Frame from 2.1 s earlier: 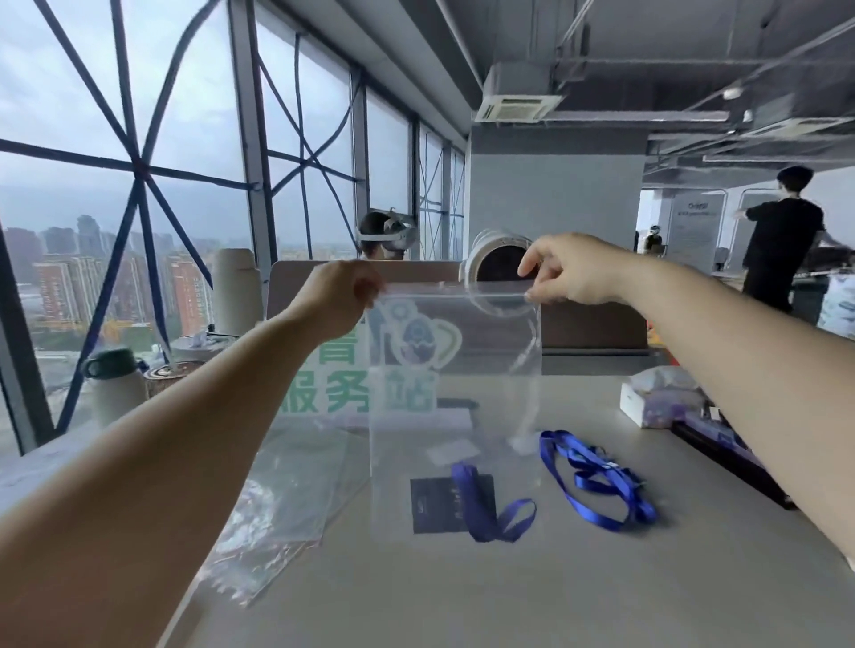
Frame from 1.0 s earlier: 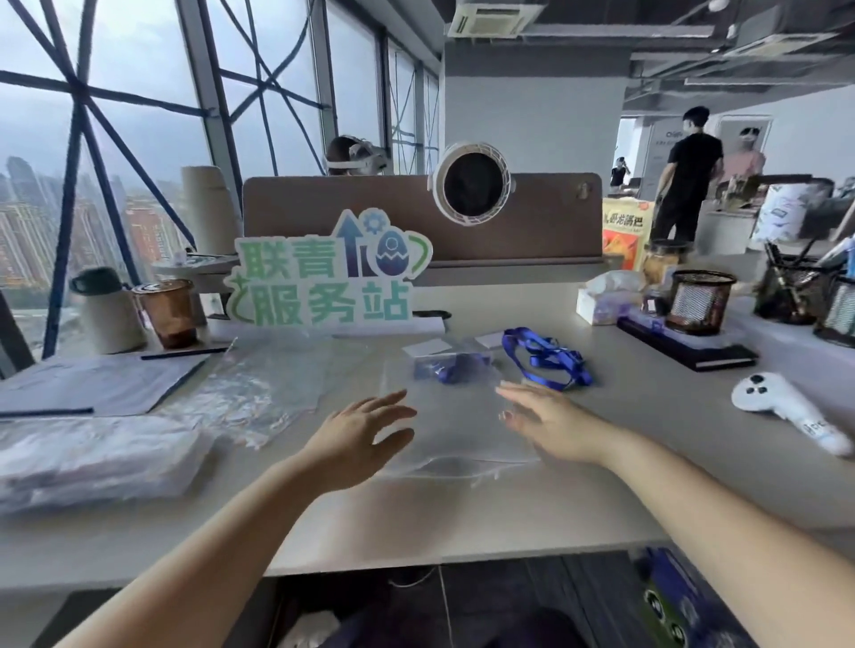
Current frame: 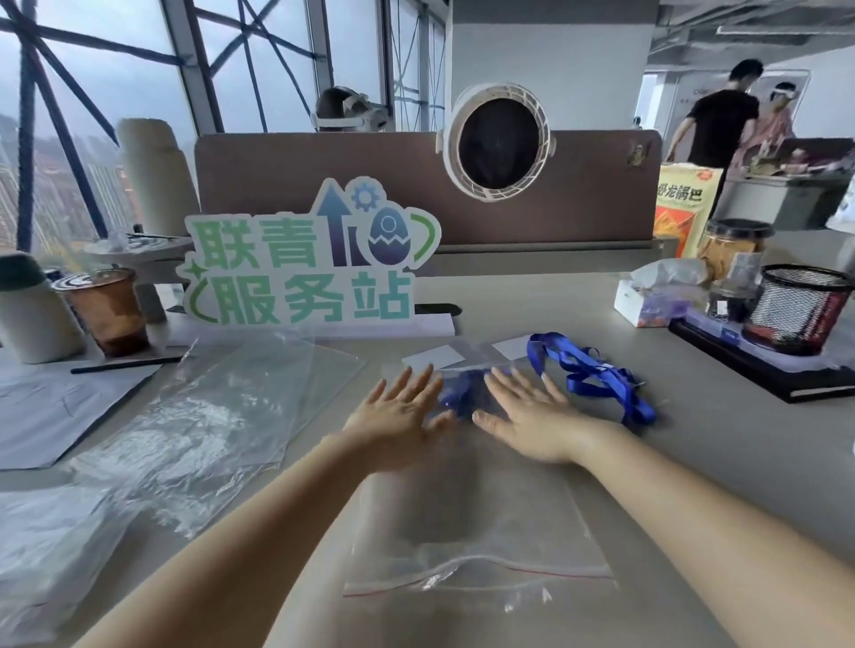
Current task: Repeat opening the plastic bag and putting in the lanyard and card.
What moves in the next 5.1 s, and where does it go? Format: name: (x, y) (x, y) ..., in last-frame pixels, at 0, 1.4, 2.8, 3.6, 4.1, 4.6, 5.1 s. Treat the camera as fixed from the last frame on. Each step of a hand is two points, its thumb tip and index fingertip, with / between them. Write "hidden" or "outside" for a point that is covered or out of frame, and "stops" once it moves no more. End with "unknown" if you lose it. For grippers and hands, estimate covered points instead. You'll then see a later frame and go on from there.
clear zip bag with lanyard and card: (470, 481) (470, 462) (467, 512) (468, 522) (471, 520) (472, 519) (480, 511)
left hand: (451, 416)/(443, 375) (474, 521)/(486, 462) (461, 631)/(462, 544) (409, 634)/(411, 598) (412, 635)/(408, 591) (411, 645)/(402, 601) (410, 615)/(412, 586)
right hand: (475, 416)/(485, 373) (516, 519)/(492, 466) (530, 598)/(487, 541) (445, 631)/(409, 576) (451, 621)/(415, 569) (585, 616)/(541, 560) (604, 594)/(584, 565)

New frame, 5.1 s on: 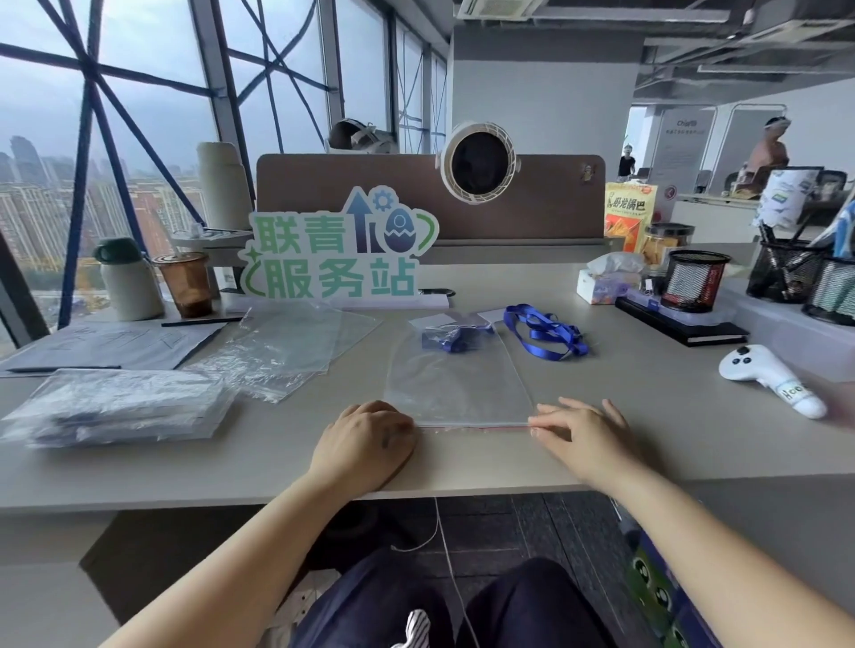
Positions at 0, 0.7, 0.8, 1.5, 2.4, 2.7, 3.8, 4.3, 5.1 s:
clear zip bag with lanyard and card: (457, 375) (463, 379) (463, 377) (464, 378) (476, 378) (471, 379) (469, 375) (465, 380) (249, 355)
left hand: (414, 431)/(415, 425) (403, 406)/(405, 404) (406, 388)/(405, 390) (421, 349)/(404, 347) (419, 391)/(420, 350) (421, 378)/(421, 363) (421, 375)/(414, 371) (413, 364)/(394, 359) (147, 331)/(149, 321)
right hand: (532, 425)/(522, 416) (522, 423)/(525, 411) (526, 391)/(526, 395) (507, 363)/(521, 351) (537, 381)/(543, 377) (531, 378)/(538, 380) (516, 360)/(518, 364) (500, 358)/(512, 360) (289, 326)/(314, 307)

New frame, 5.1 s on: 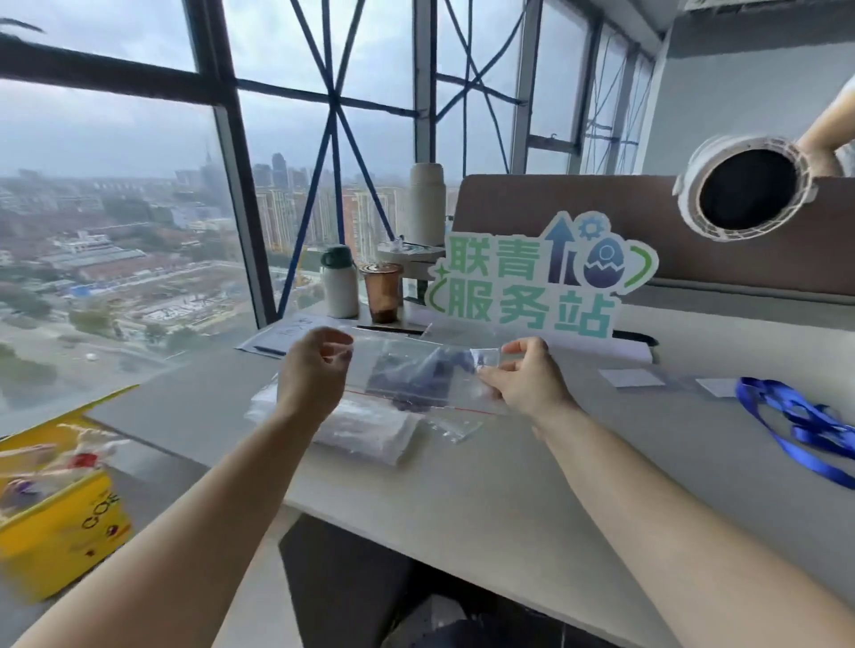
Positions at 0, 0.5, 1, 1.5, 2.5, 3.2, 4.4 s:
clear zip bag with lanyard and card: (418, 374) (347, 401) (316, 400) stops
clear zip bag: (474, 387) (474, 387) (474, 387) (471, 373) (602, 390) (632, 401) (609, 399)
left hand: (349, 348)/(352, 339) (287, 380)/(275, 370) (377, 371)/(376, 354) (464, 410)/(465, 387) (634, 455)/(616, 421) (634, 438)/(634, 438) (663, 430)/(666, 442)
right hand: (475, 366)/(501, 349) (380, 375)/(405, 366) (458, 410)/(457, 408) (480, 414)/(479, 397) (689, 409)/(685, 407) (711, 418)/(736, 402) (674, 425)/(679, 442)

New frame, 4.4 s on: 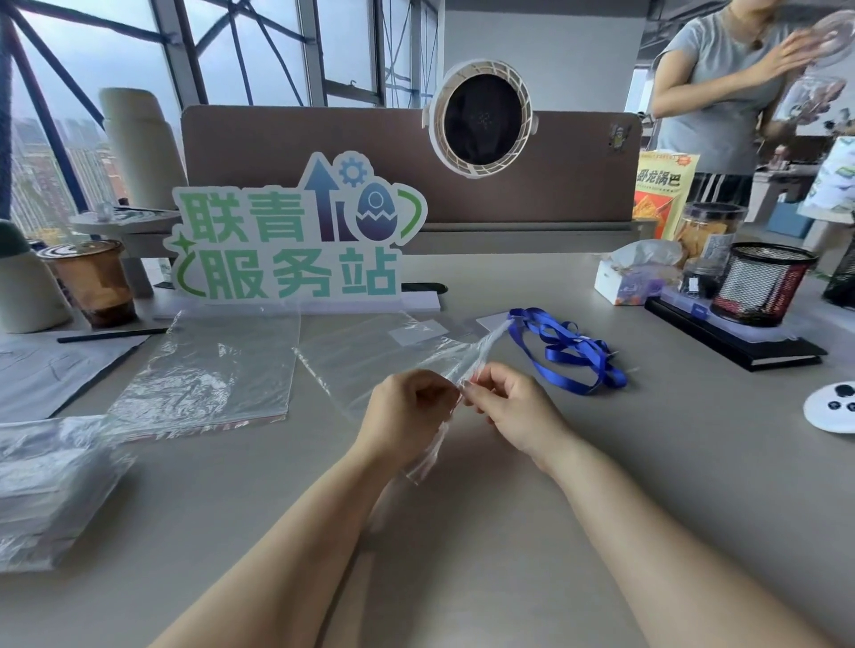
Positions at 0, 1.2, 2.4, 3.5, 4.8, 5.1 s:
clear zip bag: (398, 367) (357, 347) stops
white card in clear holder: (417, 333) (428, 330) (497, 412) (466, 342) (469, 375) (481, 402)
blue lanyard with black buckle: (572, 347) (572, 347) (575, 349) (571, 349) (549, 344) (545, 347)
left hand: (450, 390)/(453, 404) (308, 325)/(314, 313) (499, 428)/(474, 384) (440, 338)/(442, 327) (441, 365)/(467, 361) (487, 388)/(487, 379)
right hand: (460, 382)/(466, 399) (432, 356)/(435, 334) (644, 375)/(626, 366) (570, 309)/(574, 306) (500, 382)/(484, 378) (501, 380)/(503, 369)

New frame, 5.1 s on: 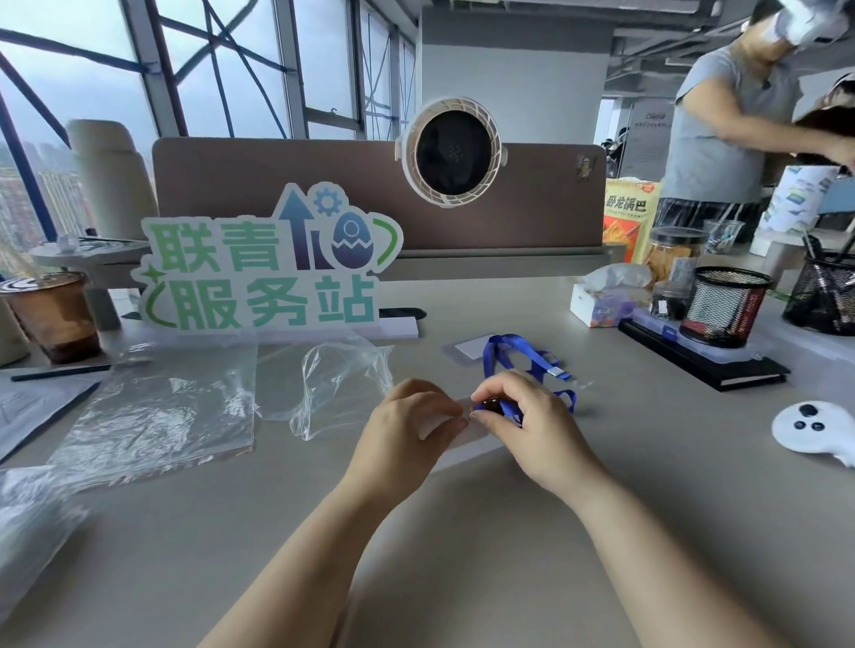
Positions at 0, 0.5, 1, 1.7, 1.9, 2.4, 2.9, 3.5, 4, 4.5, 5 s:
clear zip bag: (325, 383) (325, 383) (325, 383) (325, 383) (325, 383) (325, 383) (325, 383) (325, 383) (325, 383) (335, 370) (360, 378)
white card in clear holder: (457, 434) (436, 455) (413, 385) (436, 433) (440, 441) (418, 392) (431, 429) (428, 435) (382, 405) (404, 387) (398, 400)
blue lanyard with black buckle: (518, 377) (490, 401) (454, 363) (466, 416) (470, 423) (445, 365) (460, 418) (467, 447) (412, 423) (415, 406) (384, 405)
blue lanyard with white clip: (526, 374) (526, 374) (501, 393) (485, 435) (496, 433) (484, 434) stops
left hand: (462, 420)/(461, 411) (422, 437)/(428, 435) (394, 380)/(387, 384) (415, 419)/(420, 412) (415, 430)/(424, 424) (395, 371)/(396, 376) (411, 415)/(418, 408) (421, 416)/(427, 391) (325, 407)/(324, 380) (361, 434)/(372, 378) (384, 442)/(398, 385)
right hand: (476, 412)/(477, 401) (499, 390)/(498, 385) (491, 386)/(473, 399) (466, 391)/(475, 384) (476, 377)/(483, 375) (466, 403)/(450, 417) (455, 408)/(461, 411) (463, 403)/(464, 414) (414, 378)/(430, 403) (435, 371)/(444, 401) (390, 405)/(392, 399)

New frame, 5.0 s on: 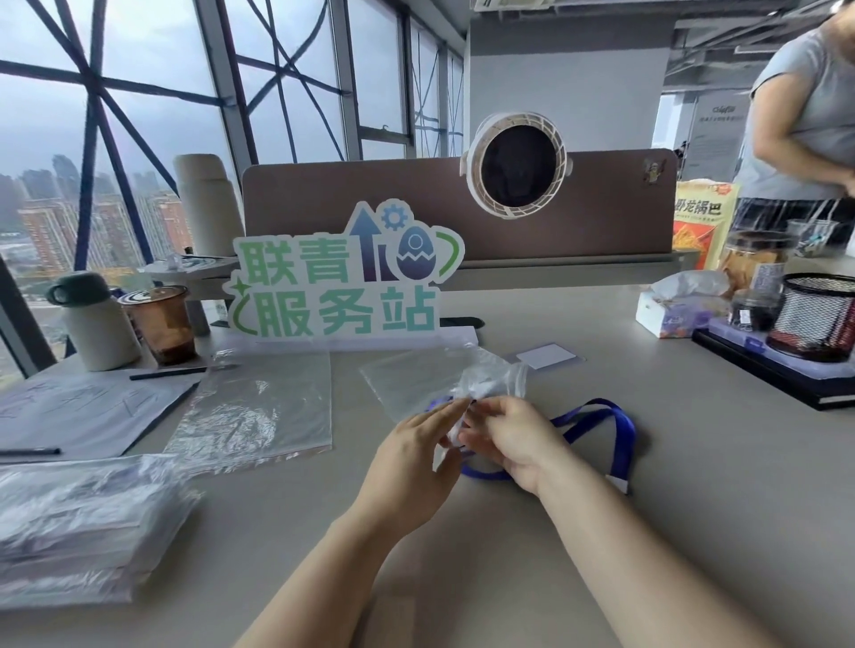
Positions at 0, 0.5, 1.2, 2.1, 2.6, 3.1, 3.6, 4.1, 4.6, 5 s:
clear zip bag: (438, 385) (444, 393) (478, 320) (459, 307) (494, 344) (522, 588) (499, 492) (506, 458) stops
white card in clear holder: (468, 408) (460, 409) (470, 378) (457, 398) (501, 366) (500, 432) (487, 404) (490, 394) stops
blue lanyard with black buckle: (452, 412) (428, 418) (465, 381) (445, 411) (484, 368) (484, 428) (476, 394) (476, 379) stops
left hand: (457, 448)/(470, 393) (416, 443)/(423, 413) (373, 228)/(369, 227) (370, 214)/(377, 213) (386, 334)/(387, 314) (422, 570)/(417, 533) (473, 479)/(471, 430) (482, 412)/(475, 381) (478, 397)/(474, 370) (471, 382)/(468, 356)
right hand: (460, 412)/(461, 406) (540, 392)/(500, 386) (558, 210)/(559, 214) (536, 207)/(533, 202) (578, 311)/(571, 310) (599, 516)/(589, 511) (518, 470)/(521, 420) (514, 400)/(520, 367) (485, 397)/(484, 370) (499, 378)/(497, 354)

